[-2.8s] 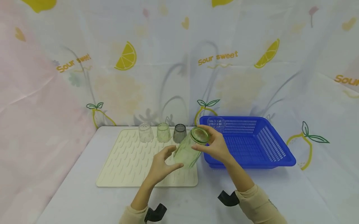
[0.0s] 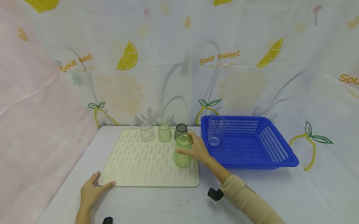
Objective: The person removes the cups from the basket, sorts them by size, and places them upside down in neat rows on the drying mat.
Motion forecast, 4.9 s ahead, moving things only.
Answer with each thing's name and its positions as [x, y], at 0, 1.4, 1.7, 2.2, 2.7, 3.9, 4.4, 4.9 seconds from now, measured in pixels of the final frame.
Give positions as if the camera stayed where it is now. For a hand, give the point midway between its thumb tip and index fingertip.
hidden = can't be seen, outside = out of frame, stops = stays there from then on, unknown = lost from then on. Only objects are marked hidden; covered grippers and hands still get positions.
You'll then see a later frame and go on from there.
right hand: [178, 143] [177, 143] [177, 143] [177, 143] [180, 142] [221, 125] [215, 127] [214, 129]

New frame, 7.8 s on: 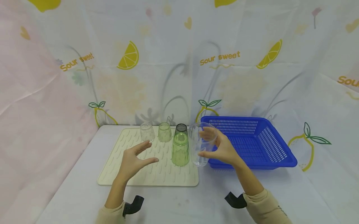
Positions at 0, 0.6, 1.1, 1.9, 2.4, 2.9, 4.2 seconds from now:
left hand: [150, 150] [174, 141] [188, 139] [190, 138] [184, 140] [183, 147] [189, 165]
right hand: [198, 141] [194, 142] [191, 144] [191, 156] [201, 157] [220, 137] [201, 135]

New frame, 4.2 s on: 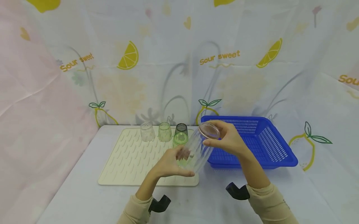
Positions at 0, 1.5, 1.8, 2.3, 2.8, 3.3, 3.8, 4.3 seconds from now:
tall clear cup: [198, 148] [164, 141] [159, 139] [155, 138] [156, 140] [152, 143] [152, 148] [152, 147]
left hand: [189, 165] [123, 170] [110, 175] [97, 183] stops
right hand: [200, 135] [161, 131] [156, 128] [151, 128] [150, 129] [146, 133] [143, 137] [145, 136]

